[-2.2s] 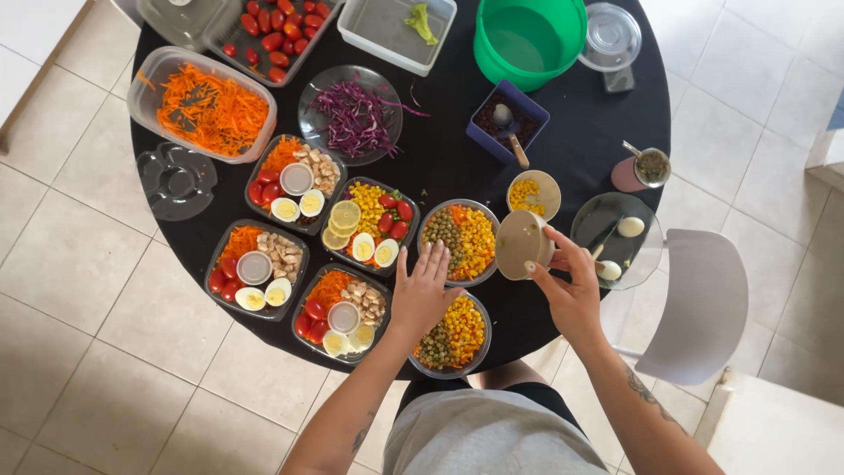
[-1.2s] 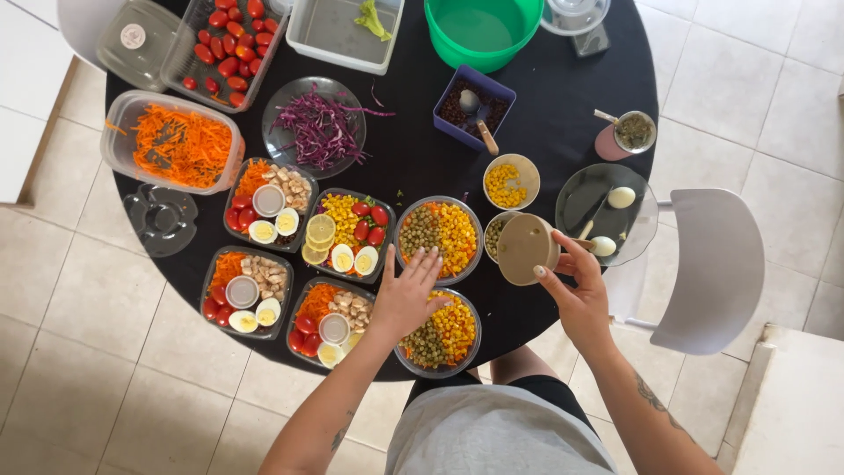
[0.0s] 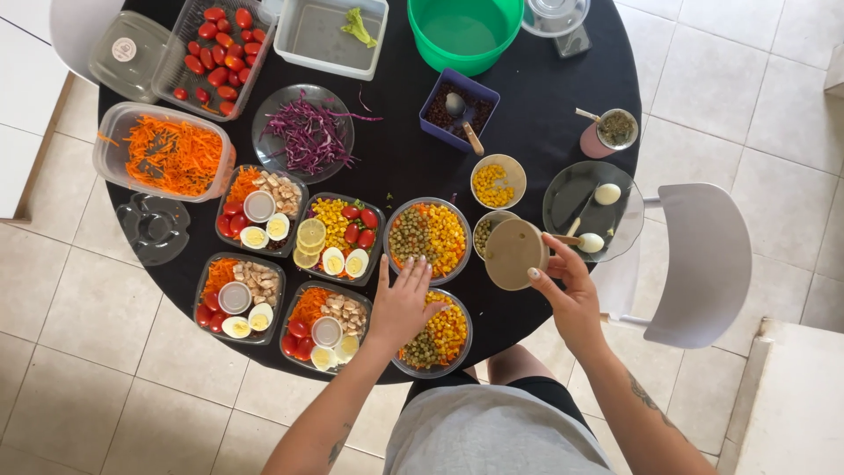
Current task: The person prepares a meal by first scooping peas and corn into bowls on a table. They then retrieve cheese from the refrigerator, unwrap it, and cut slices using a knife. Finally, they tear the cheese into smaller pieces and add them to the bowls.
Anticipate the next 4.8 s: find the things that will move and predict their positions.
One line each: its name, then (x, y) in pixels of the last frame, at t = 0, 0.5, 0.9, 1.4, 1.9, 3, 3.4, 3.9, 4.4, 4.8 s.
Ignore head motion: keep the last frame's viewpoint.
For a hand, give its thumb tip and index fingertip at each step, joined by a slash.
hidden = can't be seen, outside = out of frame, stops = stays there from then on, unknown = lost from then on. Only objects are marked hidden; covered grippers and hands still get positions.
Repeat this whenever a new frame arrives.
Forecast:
empty brown paper cup: (514, 255) (443, 273) (424, 273) (502, 228) (548, 143) (539, 135) stops
round bowl of peas and corn: (433, 334) (433, 334) (433, 334) (433, 334) (433, 334) (427, 334) (424, 338) (418, 347) stops
left hand: (451, 304)/(430, 268) (426, 289)/(447, 261) (417, 293)/(431, 270) (426, 288)/(431, 270) (434, 261)/(428, 254) (423, 388)/(440, 389) (418, 395)/(433, 400) (389, 396)/(399, 402) (501, 439)/(487, 443) outside
right hand: (532, 270)/(548, 234) (454, 280)/(457, 246) (425, 298)/(414, 268) (522, 236)/(530, 202) (573, 151)/(576, 140) (472, 326)/(478, 337) (481, 313)/(484, 321) (468, 275)/(469, 281) outside (503, 471)/outside

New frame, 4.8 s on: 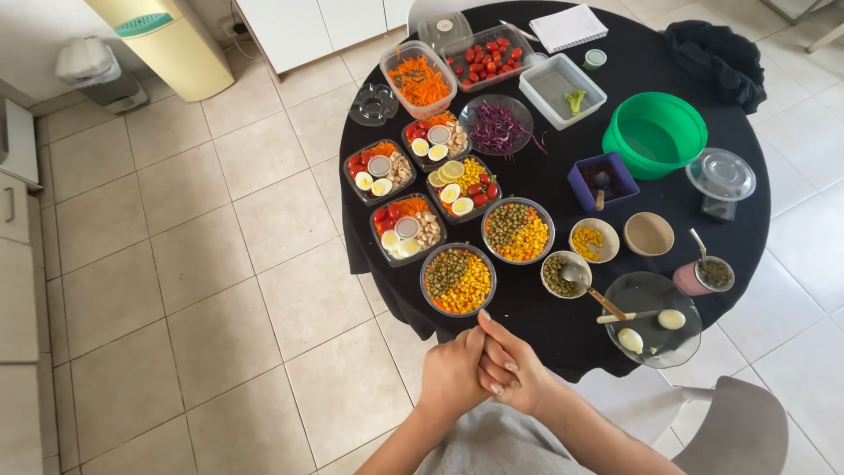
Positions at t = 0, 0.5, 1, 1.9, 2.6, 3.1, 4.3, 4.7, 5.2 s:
empty brown paper cup: (649, 234) (649, 234) (649, 234) (649, 234) (649, 234) (649, 234) (649, 234) (659, 222) (683, 208)
paper cup of peas with spoon: (566, 274) (566, 274) (566, 274) (566, 274) (566, 274) (566, 274) (566, 274) (571, 267) (582, 264)
left hand: (498, 370)/(482, 347) (410, 408)/(408, 389) (458, 406)/(451, 396) outside outside (563, 449)/(548, 426) (567, 298)/(546, 285) (565, 269)/(550, 258) (570, 266)/(556, 256)
right hand: (490, 314)/(512, 368) (820, 440)/(781, 419) unknown

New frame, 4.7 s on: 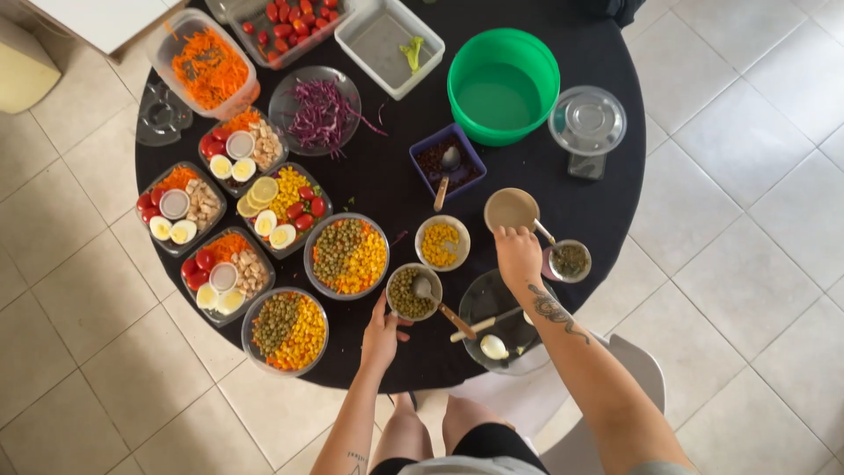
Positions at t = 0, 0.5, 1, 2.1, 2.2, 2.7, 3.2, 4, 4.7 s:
empty brown paper cup: (512, 212) (525, 194) stops
paper cup of peas with spoon: (414, 293) (420, 294) (433, 270) stops
paper cup of corn: (442, 243) (458, 244) (493, 236) hidden hidden hidden hidden hidden hidden
left hand: (391, 313)/(382, 294) (398, 307)/(389, 289) (420, 302)/(407, 286) outside outside outside outside outside outside
right hand: (507, 243)/(502, 240) (473, 269)/(471, 269) (498, 272)/(486, 257) outside outside outside outside outside unknown

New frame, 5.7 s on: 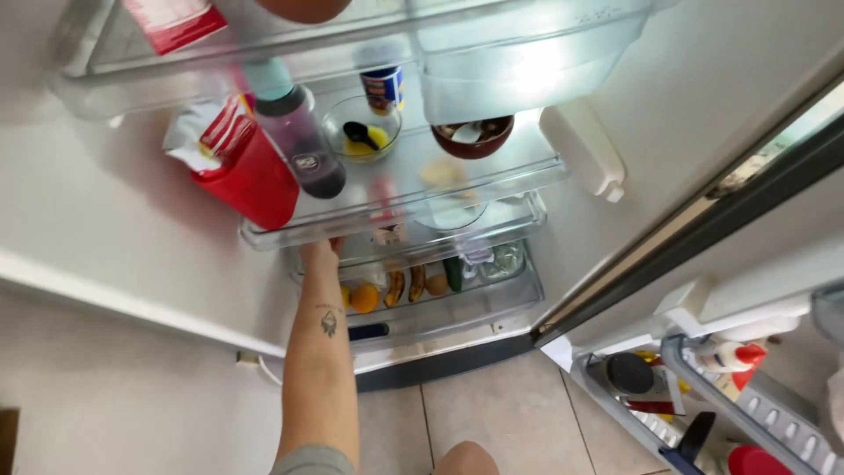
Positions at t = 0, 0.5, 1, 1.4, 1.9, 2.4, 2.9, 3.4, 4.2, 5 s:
gray refrigerator door: (738, 343) (738, 343) outside outside outside outside outside hidden hidden hidden
white paper deli package: hidden (360, 351) outside hidden hidden hidden hidden outside outside outside
left hand: (331, 224)/(331, 232) (361, 353)/(350, 351) unknown

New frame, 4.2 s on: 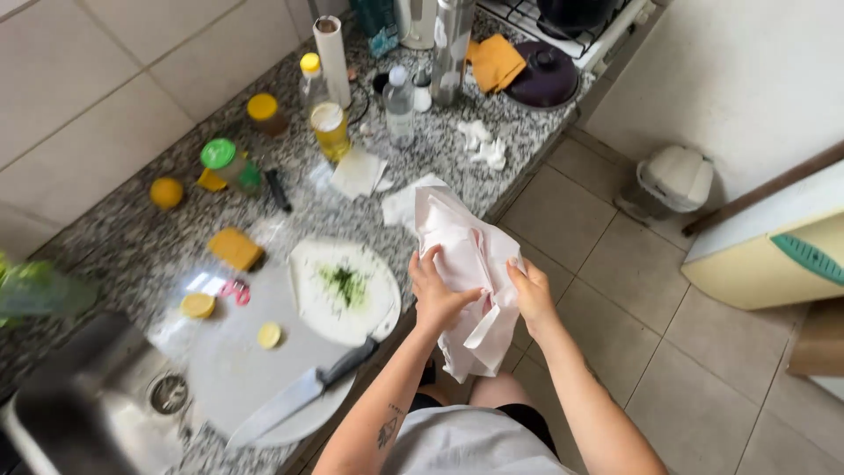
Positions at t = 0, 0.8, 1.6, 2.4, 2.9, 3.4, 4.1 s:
white paper deli package: (470, 280) (457, 151) (465, 161) stops
ham slices in plastic film: hidden (460, 141) (460, 158) (450, 143) (459, 155) (466, 150) (393, 187)
left hand: (483, 296)/(439, 249) (436, 211)/(425, 209) (460, 164)/(454, 169) (471, 147)/(468, 148) (502, 148)/(495, 141) (458, 115)/(445, 127) (422, 159)/(403, 133)
right hand: (508, 258)/(500, 257) (513, 115)/(509, 92) (511, 162)/(509, 164) (517, 153)/(519, 146) (473, 155)/(473, 146) (477, 130)/(466, 121) (528, 123)/(522, 115)

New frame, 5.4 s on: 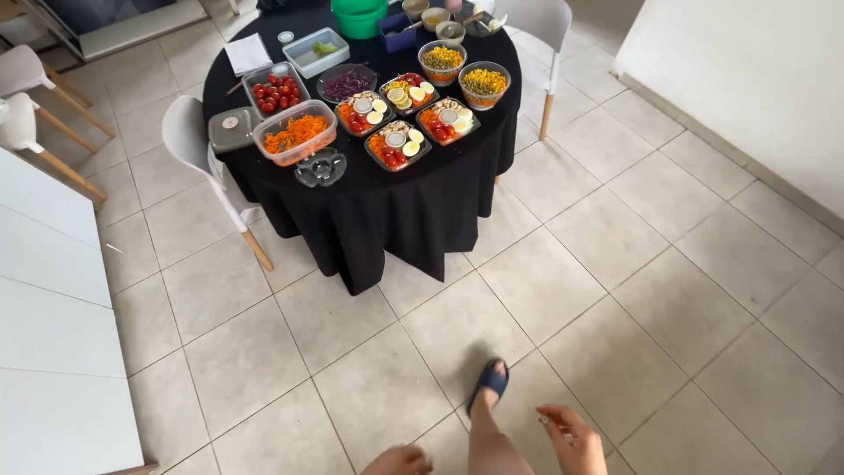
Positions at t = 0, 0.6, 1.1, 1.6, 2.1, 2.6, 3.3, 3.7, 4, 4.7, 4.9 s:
small cream-handled knife: hidden outside outside outside (798, 287) outside outside hidden hidden hidden hidden
left hand: (432, 462)/(425, 473) (481, 116)/(479, 126) (502, 14)/(497, 13) (537, 47)/(539, 54) (642, 249)/(647, 261) outside outside unknown
right hand: (546, 420)/(539, 412) (585, 133)/(581, 133) unknown

